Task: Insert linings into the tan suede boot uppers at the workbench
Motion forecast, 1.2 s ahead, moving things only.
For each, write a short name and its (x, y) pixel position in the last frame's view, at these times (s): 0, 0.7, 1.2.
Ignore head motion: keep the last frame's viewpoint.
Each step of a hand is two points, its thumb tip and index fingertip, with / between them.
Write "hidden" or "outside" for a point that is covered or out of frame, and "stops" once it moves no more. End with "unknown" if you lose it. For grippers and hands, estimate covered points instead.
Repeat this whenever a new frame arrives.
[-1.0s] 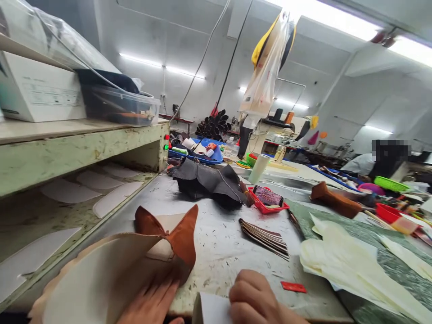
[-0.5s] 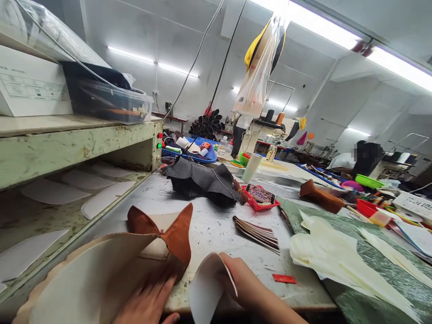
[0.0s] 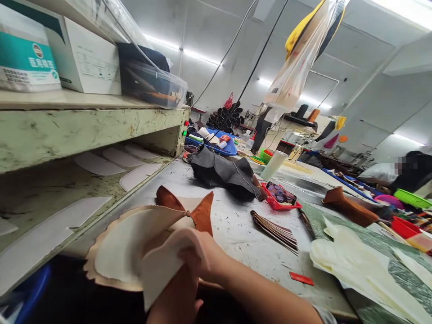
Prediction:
tan suede boot upper: (150, 234) (185, 226) (184, 229)
left hand: (191, 297)/(196, 265) (190, 302)/(191, 273) (186, 281)/(189, 263)

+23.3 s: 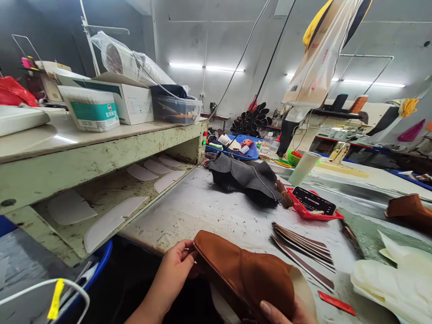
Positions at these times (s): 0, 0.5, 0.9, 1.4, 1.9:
tan suede boot upper: (248, 274) (245, 274) (245, 276) (243, 269) (246, 265)
left hand: (207, 252)/(200, 247) (196, 249)/(202, 245) (202, 242)/(203, 246) (203, 238)/(200, 236) (224, 250)/(224, 251)

